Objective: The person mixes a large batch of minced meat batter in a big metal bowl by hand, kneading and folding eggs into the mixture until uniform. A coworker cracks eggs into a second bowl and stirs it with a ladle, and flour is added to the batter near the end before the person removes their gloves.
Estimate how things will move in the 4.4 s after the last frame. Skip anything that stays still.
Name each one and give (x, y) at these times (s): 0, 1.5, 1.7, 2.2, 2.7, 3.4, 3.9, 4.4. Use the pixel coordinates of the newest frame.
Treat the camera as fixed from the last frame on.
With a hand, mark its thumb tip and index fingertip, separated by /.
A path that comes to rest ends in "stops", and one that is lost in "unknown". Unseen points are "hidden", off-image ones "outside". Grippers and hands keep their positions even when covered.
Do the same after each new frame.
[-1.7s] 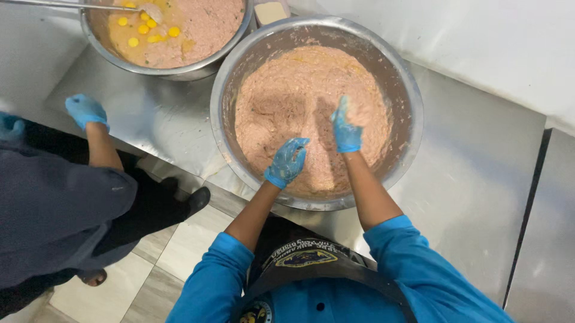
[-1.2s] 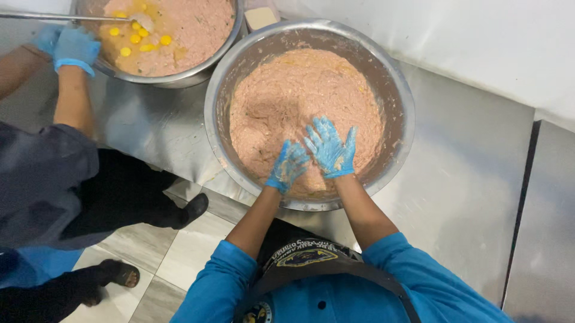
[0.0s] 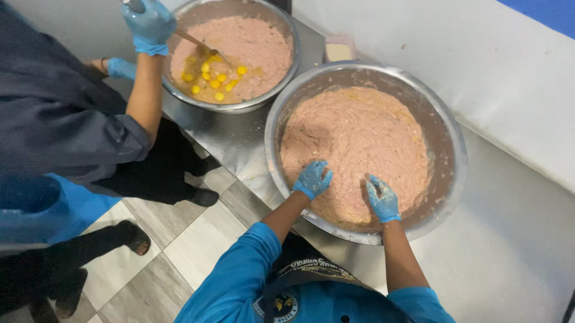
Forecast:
right hand: (368, 183)/(366, 175) (348, 161)/(351, 157) (366, 171)/(369, 167) (369, 179)/(372, 173) (371, 178)/(375, 172) (371, 179)/(375, 176) (379, 176)/(378, 170) (375, 179)/(380, 178)

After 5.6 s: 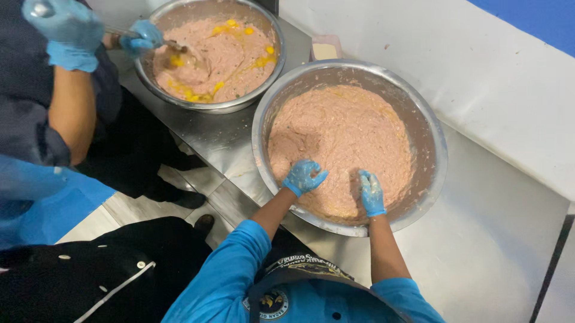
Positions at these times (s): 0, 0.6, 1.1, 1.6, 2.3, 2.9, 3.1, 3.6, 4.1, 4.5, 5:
left hand: (327, 172)/(318, 166) (327, 172)/(316, 172) (327, 175)/(314, 175) (328, 176)/(316, 176) (320, 166)/(320, 158) (327, 169)/(315, 168) (324, 170)/(319, 158) (325, 171)/(318, 151) (324, 175)/(317, 166) stops
right hand: (356, 173)/(359, 168) (352, 177)/(351, 171) (348, 180)/(349, 170) (353, 180)/(351, 173) (357, 171)/(348, 170) (353, 172)/(347, 170) (350, 174)/(345, 168) (352, 176)/(360, 162) (351, 179)/(354, 175) (353, 179)/(361, 170) (356, 178)/(364, 163)

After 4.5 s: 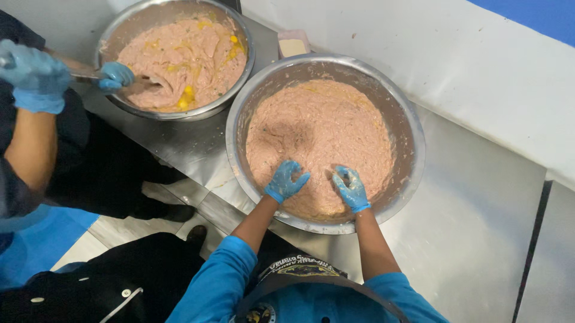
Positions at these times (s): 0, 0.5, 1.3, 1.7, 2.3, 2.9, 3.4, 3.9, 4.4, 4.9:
left hand: (306, 175)/(299, 168) (307, 171)/(298, 167) (294, 161)/(300, 152) (303, 168)/(303, 164) stops

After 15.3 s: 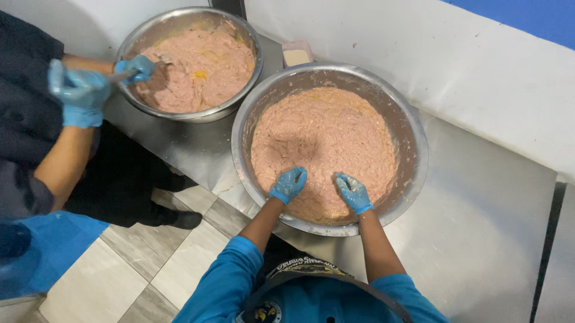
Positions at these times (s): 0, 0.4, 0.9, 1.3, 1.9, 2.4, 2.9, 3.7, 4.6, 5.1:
left hand: (307, 172)/(306, 171) (305, 172)/(302, 164) (309, 173)/(301, 171) (311, 171)/(305, 170) (312, 170)/(306, 175) (312, 171)/(307, 175) (344, 152)/(339, 158) (392, 138)/(383, 142) (372, 114)/(364, 121) (320, 194)/(309, 201)
right hand: (336, 177)/(332, 172) (334, 178)/(340, 164) (337, 177)/(343, 172) (336, 178)/(339, 169) (335, 177)/(335, 168) (337, 178)/(335, 170) (354, 168)/(357, 166) (370, 168)/(373, 163) stops

